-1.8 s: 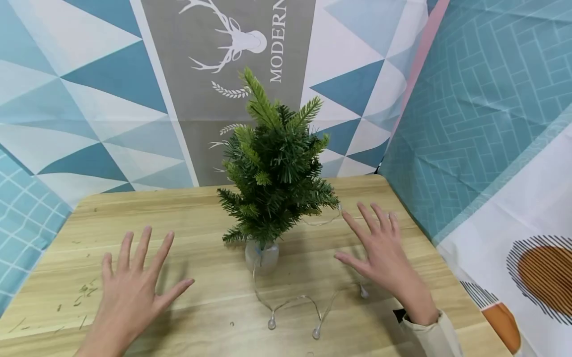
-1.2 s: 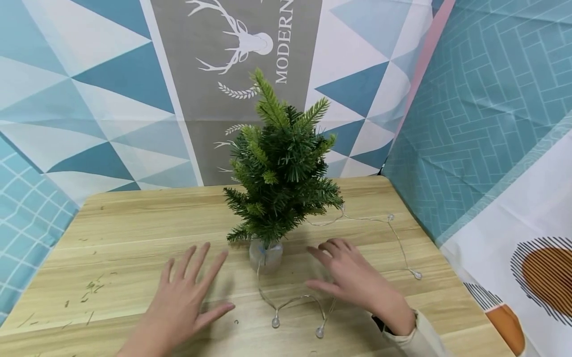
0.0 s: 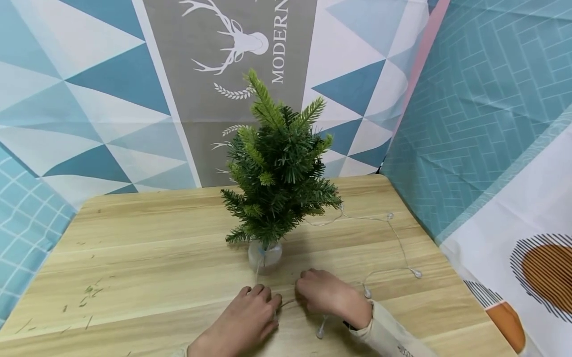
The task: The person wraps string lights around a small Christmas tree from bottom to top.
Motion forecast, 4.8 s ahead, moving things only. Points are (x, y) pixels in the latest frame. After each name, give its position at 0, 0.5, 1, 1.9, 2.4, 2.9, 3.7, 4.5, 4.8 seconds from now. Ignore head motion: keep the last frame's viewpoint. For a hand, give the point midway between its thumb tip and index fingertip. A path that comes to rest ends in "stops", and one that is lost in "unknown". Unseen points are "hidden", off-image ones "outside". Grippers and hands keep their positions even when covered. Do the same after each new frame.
string lights with clear bulbs: (323, 323) (324, 329) (306, 318) (290, 267) (312, 256) (343, 247) (327, 258) (346, 206) (341, 191)
left hand: (270, 319) (268, 310) (258, 301) (255, 270) (239, 257) (249, 272) (243, 281) (235, 256) (233, 247)
right hand: (304, 304) (301, 308) (294, 292) (297, 267) (341, 264) (366, 240) (361, 253) (395, 184) (390, 166)

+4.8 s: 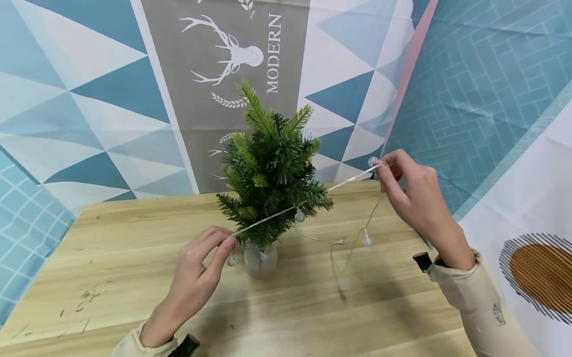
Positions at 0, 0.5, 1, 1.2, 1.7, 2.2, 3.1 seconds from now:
string lights with clear bulbs: (329, 190) (304, 205) (303, 208) (306, 208) (307, 208) (307, 208) (302, 211)
left hand: (229, 247) (233, 240) (229, 235) (231, 233) (214, 232) (179, 191) (225, 57)
right hand: (377, 168) (377, 172) (385, 178) (387, 180) (377, 150) (358, 108) (297, 55)

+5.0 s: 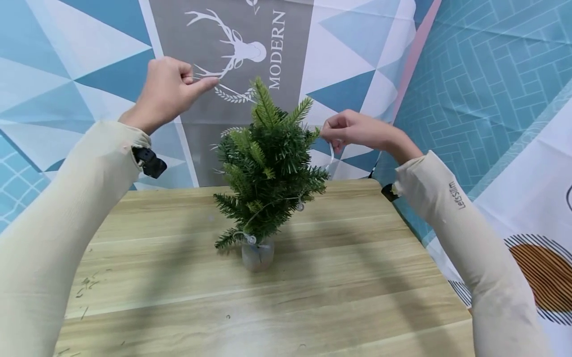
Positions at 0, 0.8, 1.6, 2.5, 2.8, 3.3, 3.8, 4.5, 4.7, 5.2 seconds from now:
string lights with clear bulbs: (299, 203) (340, 172) (222, 123) (203, 142) (204, 146) (207, 156) (208, 164) (181, 223) (182, 222) (233, 215)
left hand: (191, 84) (176, 90) (137, 96) (106, 131) (103, 147) (107, 180) (138, 198) (171, 217) (167, 213) (190, 212)
right hand: (321, 140) (331, 150) (313, 139) (340, 152) (340, 178) (277, 241) (203, 259) (188, 297) (213, 277) (267, 227)

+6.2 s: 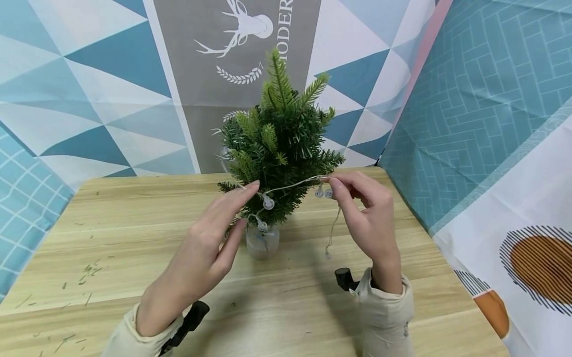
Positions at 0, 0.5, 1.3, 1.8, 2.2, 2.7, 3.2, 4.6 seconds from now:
string lights with clear bulbs: (277, 189) (294, 186) (294, 189) (296, 189) (297, 194) (304, 184) stops
left hand: (244, 204) (253, 209) (256, 212) (257, 213) (256, 212) (256, 215) (250, 218) (262, 59)
right hand: (326, 182) (350, 173) (356, 165) (376, 155) (386, 146) (370, 92) (354, 90) (323, 33)

